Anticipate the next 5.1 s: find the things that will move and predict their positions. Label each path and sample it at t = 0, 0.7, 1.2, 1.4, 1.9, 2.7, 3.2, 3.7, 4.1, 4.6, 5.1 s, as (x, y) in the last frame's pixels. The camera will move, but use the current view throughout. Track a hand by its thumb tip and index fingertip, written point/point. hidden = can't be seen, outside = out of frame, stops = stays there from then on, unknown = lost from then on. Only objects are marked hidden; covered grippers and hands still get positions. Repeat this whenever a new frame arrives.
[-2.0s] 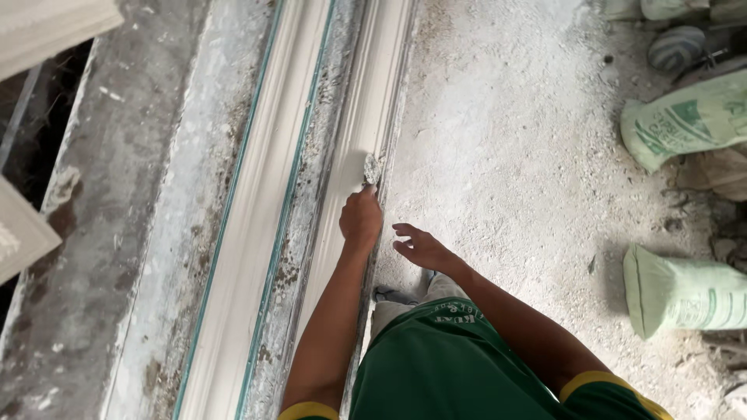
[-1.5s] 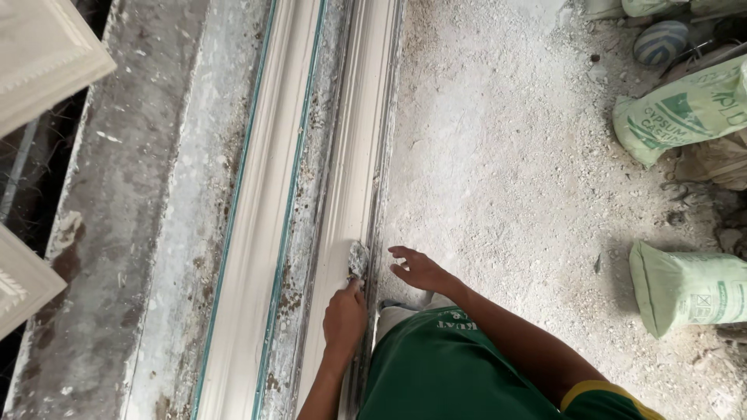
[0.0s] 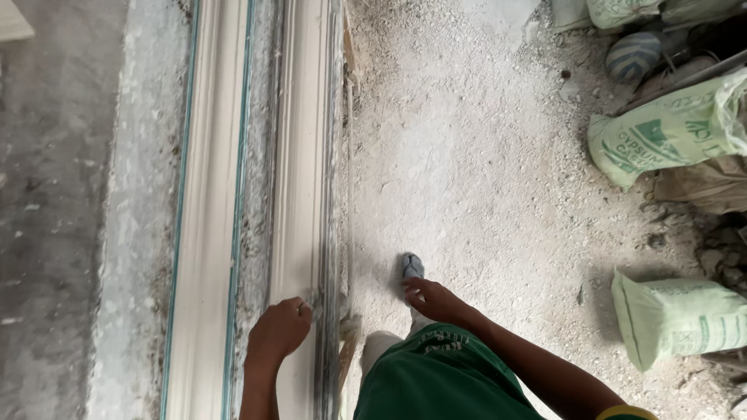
plaster-covered putty knife: (312, 300) (309, 304) (319, 352) (320, 266) (332, 416) (329, 409) (330, 217) (312, 324) (320, 188) (321, 254) (323, 304)
left hand: (304, 306)/(304, 316) (311, 327)/(307, 324) (322, 387)/(311, 364) (323, 293)/(317, 275) outside outside (331, 236)/(325, 228) (307, 353)/(301, 327) (318, 211)/(313, 197) (322, 284)/(315, 264) (312, 345)/(310, 323)
right hand: (408, 297)/(402, 285) (366, 285)/(356, 264) (347, 286)/(337, 250) (342, 286)/(333, 248) (354, 280)/(339, 246) (360, 272)/(341, 246) (358, 268)/(349, 242) (373, 257)/(380, 253) (356, 200)/(349, 187) (340, 179)/(332, 150) (347, 171)/(333, 142)

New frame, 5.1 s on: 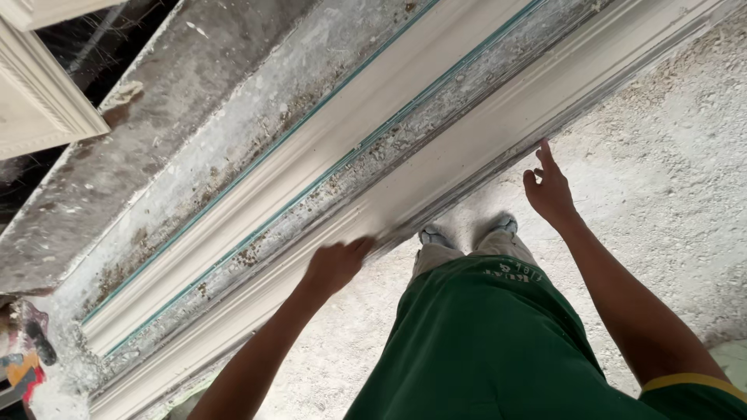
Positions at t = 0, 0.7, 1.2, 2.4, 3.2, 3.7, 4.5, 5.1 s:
plaster-covered putty knife: (391, 237) (487, 174) (420, 225) (474, 175) (514, 148) (576, 109) (556, 122) (546, 134)
left hand: (357, 254)/(370, 238) (454, 200)/(456, 202) (377, 249)/(398, 228) (439, 196)/(454, 173) (482, 172)/(499, 149) (542, 134)/(558, 114) (508, 159)/(510, 161) (520, 165)/(526, 144)
right hand: (524, 168)/(545, 133) (526, 161)/(549, 125) (531, 158)/(559, 115) (605, 100)/(633, 54) (619, 95)/(633, 54) (619, 98)/(628, 66) (620, 88)/(646, 46) (627, 94)/(629, 73)

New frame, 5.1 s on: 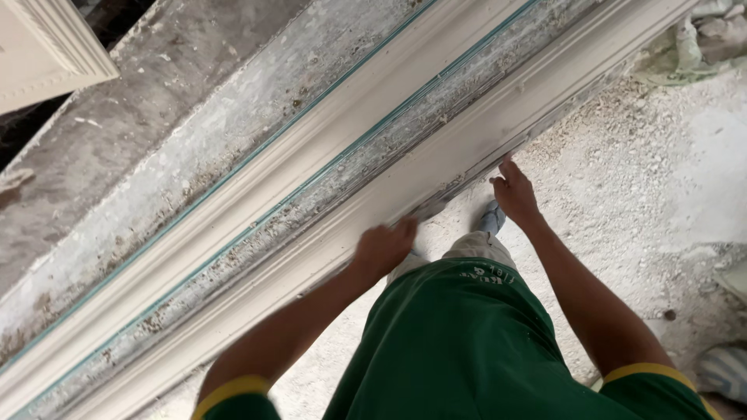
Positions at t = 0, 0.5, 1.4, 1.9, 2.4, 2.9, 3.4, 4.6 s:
plaster-covered putty knife: (427, 211) (423, 207) (494, 165) (490, 162) (503, 155) (473, 165) (432, 198) (516, 145)
left hand: (407, 237)/(411, 219) (386, 231)/(411, 213) (461, 193)/(475, 175) (462, 185)/(476, 169) (474, 179)/(483, 165) (454, 184)/(461, 165) (415, 219)/(420, 200) (496, 174)/(500, 152)
right hand: (497, 175)/(500, 155) (505, 174)/(503, 150) (502, 154)/(506, 146) (501, 154)/(503, 149) (500, 157)/(504, 150) (503, 158)/(509, 155) (495, 165)/(497, 164) (522, 168)/(518, 162)

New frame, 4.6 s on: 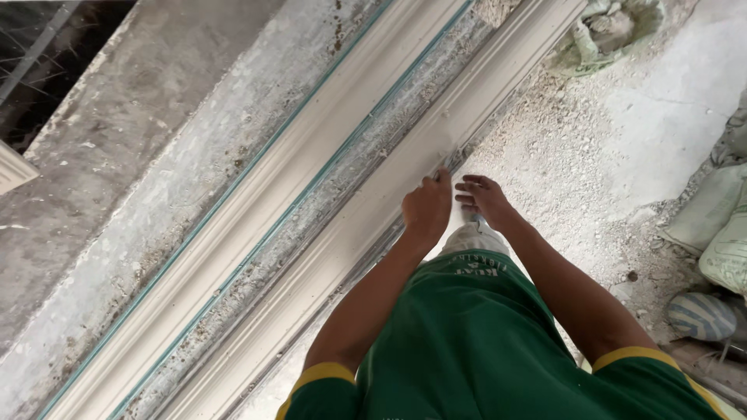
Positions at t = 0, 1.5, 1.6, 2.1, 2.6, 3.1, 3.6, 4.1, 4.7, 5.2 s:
plaster-covered putty knife: (453, 162) (478, 129) (492, 113) (530, 71) (536, 66) (533, 89) (535, 88) (459, 38) (411, 118) (385, 296)
left hand: (442, 191)/(440, 171) (479, 162)/(476, 133) (489, 147)/(487, 119) (526, 112)/(519, 83) (541, 91)/(534, 69) (534, 120)/(521, 95) (530, 123)/(526, 97) (446, 63)/(458, 45) (431, 146)/(395, 133) (413, 298)/(399, 308)
right hand: (465, 180)/(460, 175) (523, 98)/(510, 96) (524, 99)/(511, 99) (546, 98)/(533, 98) (569, 77)/(551, 78) (571, 94)/(556, 96) (556, 89)/(543, 90) (557, 89)/(543, 89) (485, 160)/(484, 163) (406, 239)/(411, 229)

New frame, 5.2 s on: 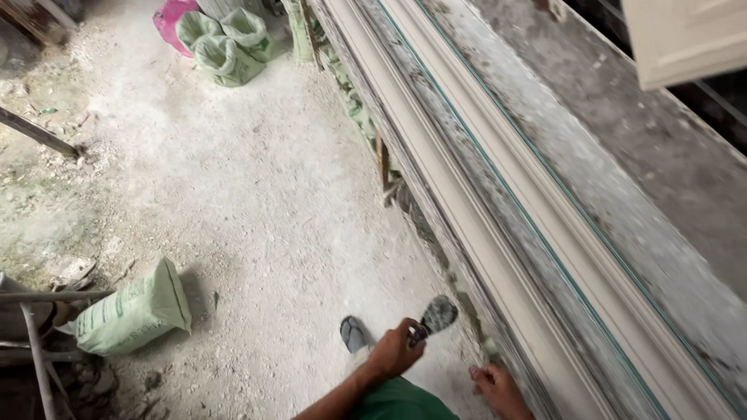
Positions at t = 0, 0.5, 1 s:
plaster-covered putty knife: (433, 318) (356, 200) (320, 137)
left hand: (423, 344)/(415, 325) (350, 224)/(343, 212) (320, 150)/(323, 156)
right hand: (466, 363)/(470, 373) (389, 261)/(390, 271) (361, 184)/(359, 188)

